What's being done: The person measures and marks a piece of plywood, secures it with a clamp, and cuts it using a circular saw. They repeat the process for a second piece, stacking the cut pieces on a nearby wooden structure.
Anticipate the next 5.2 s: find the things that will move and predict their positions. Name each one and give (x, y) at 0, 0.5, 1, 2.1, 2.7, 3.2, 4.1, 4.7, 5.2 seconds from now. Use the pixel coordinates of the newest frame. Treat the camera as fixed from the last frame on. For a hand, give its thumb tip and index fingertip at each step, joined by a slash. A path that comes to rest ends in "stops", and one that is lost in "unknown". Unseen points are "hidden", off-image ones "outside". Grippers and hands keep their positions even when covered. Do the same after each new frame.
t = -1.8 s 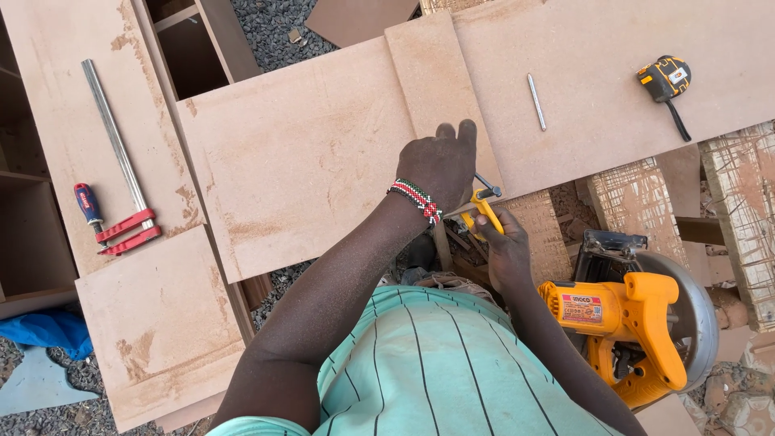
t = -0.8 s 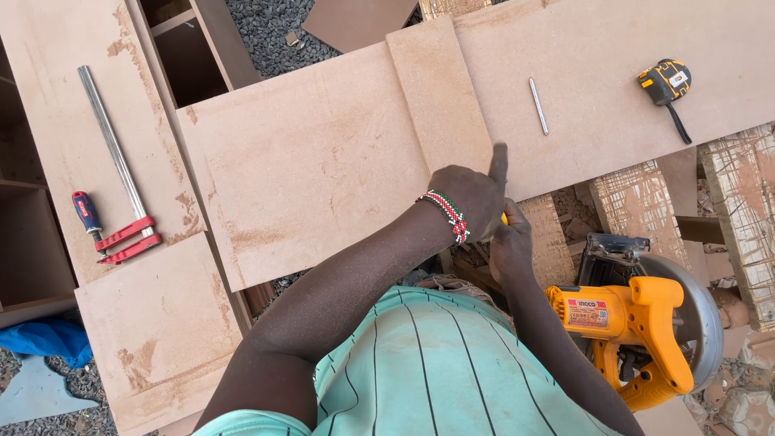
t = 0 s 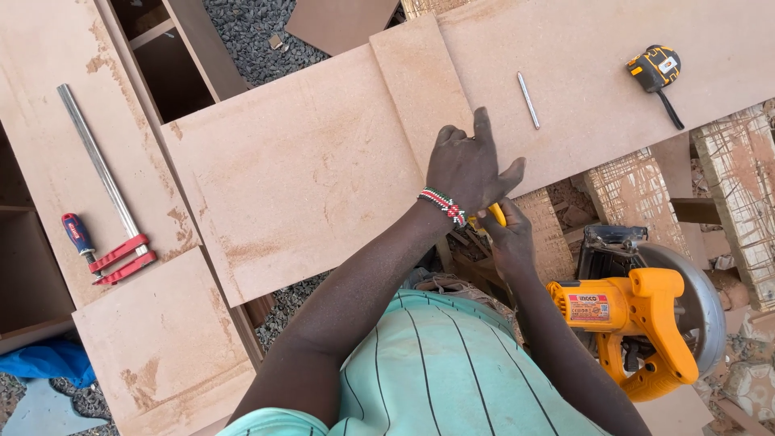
yellow C-clamp: (495, 212) (482, 192) hidden (486, 209) (480, 200) stops
orange circular saw: (638, 309) (638, 309) (638, 309) (608, 350) (409, 312) (409, 295) (405, 296) (404, 285) (403, 273)
left hand: (516, 162)/(483, 115) (507, 205)/(508, 197) (491, 242)/(484, 239) (506, 186)/(488, 178) (441, 165)/(447, 156) (372, 246)/(394, 191) (366, 243)/(388, 190) (365, 234)/(381, 187) (360, 233)/(357, 192)
right hand: (478, 210)/(476, 205) (482, 215)/(482, 206) (493, 221)/(490, 214) (587, 392)/(590, 382) (411, 377)/(410, 366) (400, 362)/(402, 355) (371, 365)/(388, 341) (368, 355)/(383, 337) (369, 339)/(384, 323)

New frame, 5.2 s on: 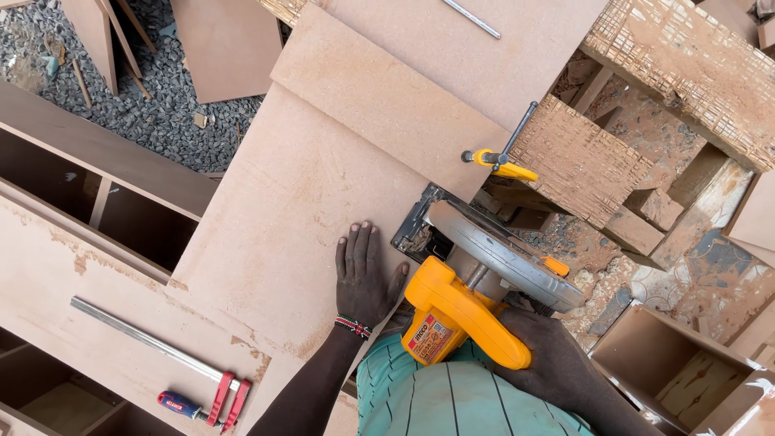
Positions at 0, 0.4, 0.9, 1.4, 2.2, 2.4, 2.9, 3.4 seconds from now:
orange circular saw: (472, 279) (464, 275) (445, 265) (420, 249) (358, 210) (346, 201) (342, 197) (300, 174)
left hand: (405, 263)/(375, 230) (410, 292)/(383, 244) (405, 282)/(386, 246) (428, 299)/(389, 249) (421, 289)/(401, 257) (412, 287)/(387, 249) (260, 331)/(303, 345) (273, 334)/(279, 338)
right hand: (485, 362)/(487, 335) (476, 359)/(478, 330) (472, 344)/(466, 328) (442, 326)/(443, 315) (383, 276)/(388, 271) (372, 266)/(374, 256) (361, 259)/(365, 240) (317, 234)/(319, 214)

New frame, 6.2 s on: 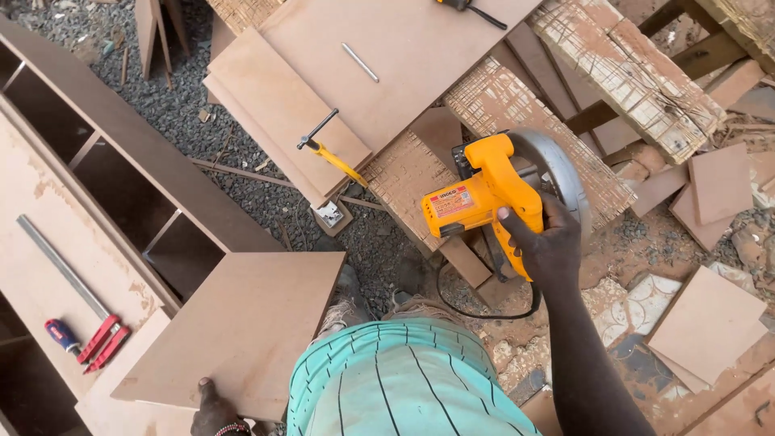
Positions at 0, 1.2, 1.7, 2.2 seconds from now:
yellow C-clamp: (335, 161) (335, 161) (335, 161) (367, 174)
orange circular saw: (509, 194) (453, 225) stops
plywood piece: (236, 333) outside outside outside
left hand: (199, 374)/(220, 407) outside outside (207, 373)/(226, 386)

